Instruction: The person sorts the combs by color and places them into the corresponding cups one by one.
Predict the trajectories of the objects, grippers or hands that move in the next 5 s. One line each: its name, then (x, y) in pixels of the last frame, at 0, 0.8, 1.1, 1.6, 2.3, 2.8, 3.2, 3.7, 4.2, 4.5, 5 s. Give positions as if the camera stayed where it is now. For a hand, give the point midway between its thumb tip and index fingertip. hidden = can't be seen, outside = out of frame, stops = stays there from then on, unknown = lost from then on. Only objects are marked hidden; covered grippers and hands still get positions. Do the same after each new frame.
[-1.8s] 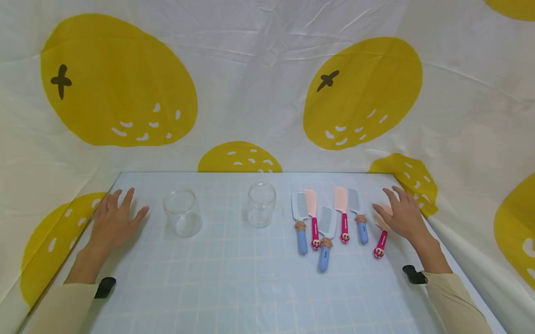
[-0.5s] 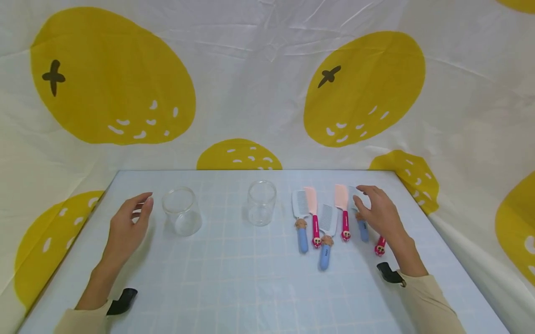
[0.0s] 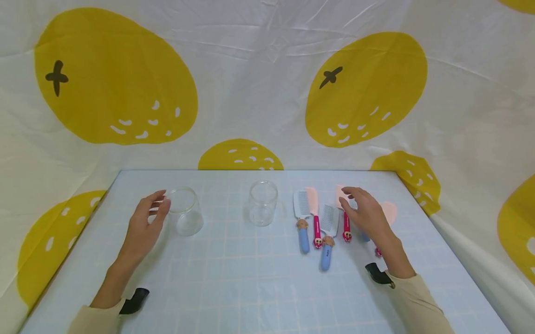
blue comb: (302, 222) (302, 222) (302, 222) (302, 222) (301, 222) (303, 221) (304, 220) (306, 213) (309, 209) (309, 208) (306, 205)
left hand: (162, 198) (178, 201) (179, 202) stops
right hand: (342, 197) (317, 203) (306, 207) (298, 216) (297, 221) (300, 220) (303, 217) (305, 210) (308, 205) stops

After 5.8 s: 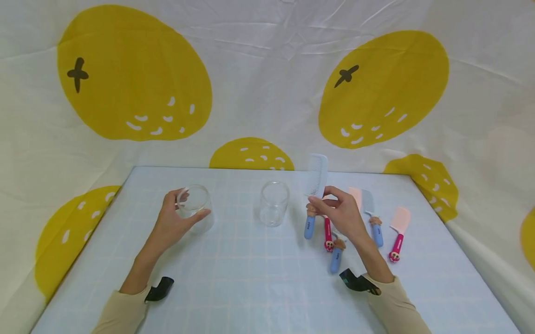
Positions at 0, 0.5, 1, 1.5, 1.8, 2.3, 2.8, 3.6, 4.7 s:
blue comb: (313, 200) (300, 189) (281, 182) (259, 176) (243, 172) (224, 161) (201, 171) (195, 186) (197, 194)
right hand: (314, 199) (300, 187) (281, 180) (258, 174) (242, 169) (221, 159) (197, 167) (191, 181) (200, 191)

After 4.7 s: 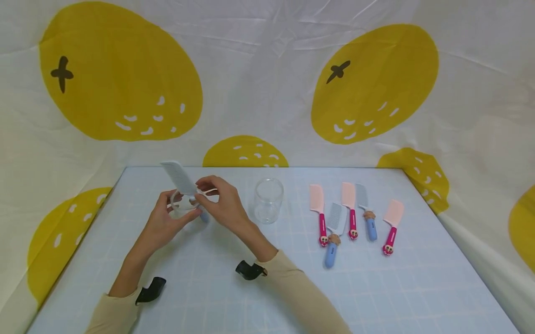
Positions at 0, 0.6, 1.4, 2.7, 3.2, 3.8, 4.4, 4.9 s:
right hand: (193, 191) (211, 197) (242, 201) (306, 205) (329, 212) (341, 225) (338, 230) (338, 230)

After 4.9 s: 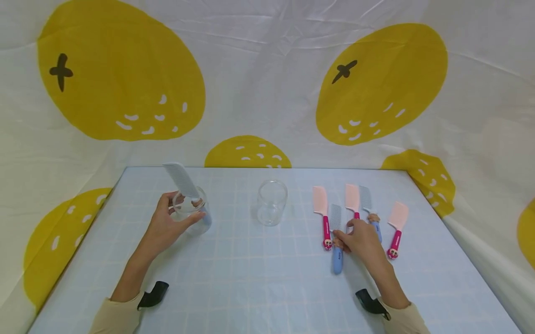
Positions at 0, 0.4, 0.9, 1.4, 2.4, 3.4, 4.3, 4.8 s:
blue comb: (337, 237) (334, 236) (339, 230) (341, 218) (307, 197) (267, 185) (221, 174) (202, 168)
right hand: (342, 234) (339, 235) (345, 225) (346, 210) (312, 190) (270, 179) (224, 169) (204, 163)

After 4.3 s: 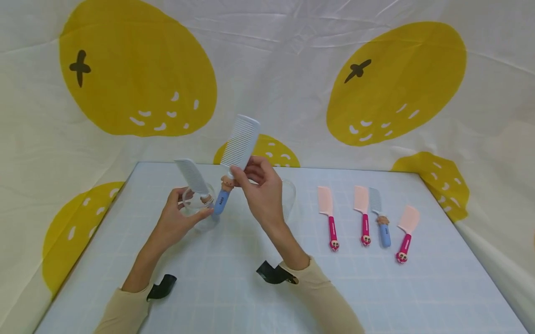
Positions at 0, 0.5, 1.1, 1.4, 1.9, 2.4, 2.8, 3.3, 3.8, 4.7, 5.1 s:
blue comb: (232, 171) (213, 164) (201, 178) (196, 189) (193, 194) (202, 200) stops
right hand: (234, 166) (215, 160) (199, 171) (191, 182) (190, 190) (203, 189) (218, 193) (242, 198) (274, 199) (327, 196) (346, 195)

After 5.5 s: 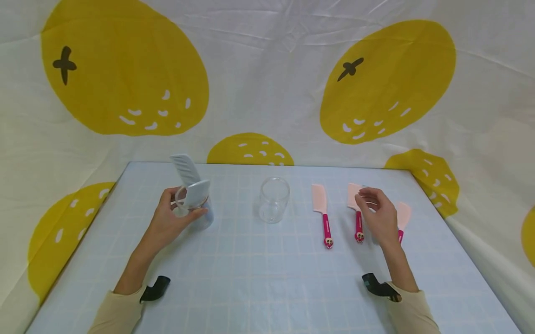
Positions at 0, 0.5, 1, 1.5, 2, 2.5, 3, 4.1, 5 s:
blue comb: (375, 214) (375, 214) (375, 214) (373, 212) (372, 217) (377, 215) (377, 207) (352, 197) (314, 191)
right hand: (360, 194) (375, 201) (379, 207) (379, 212) (380, 214) (384, 208) (383, 197) (359, 190) (321, 184)

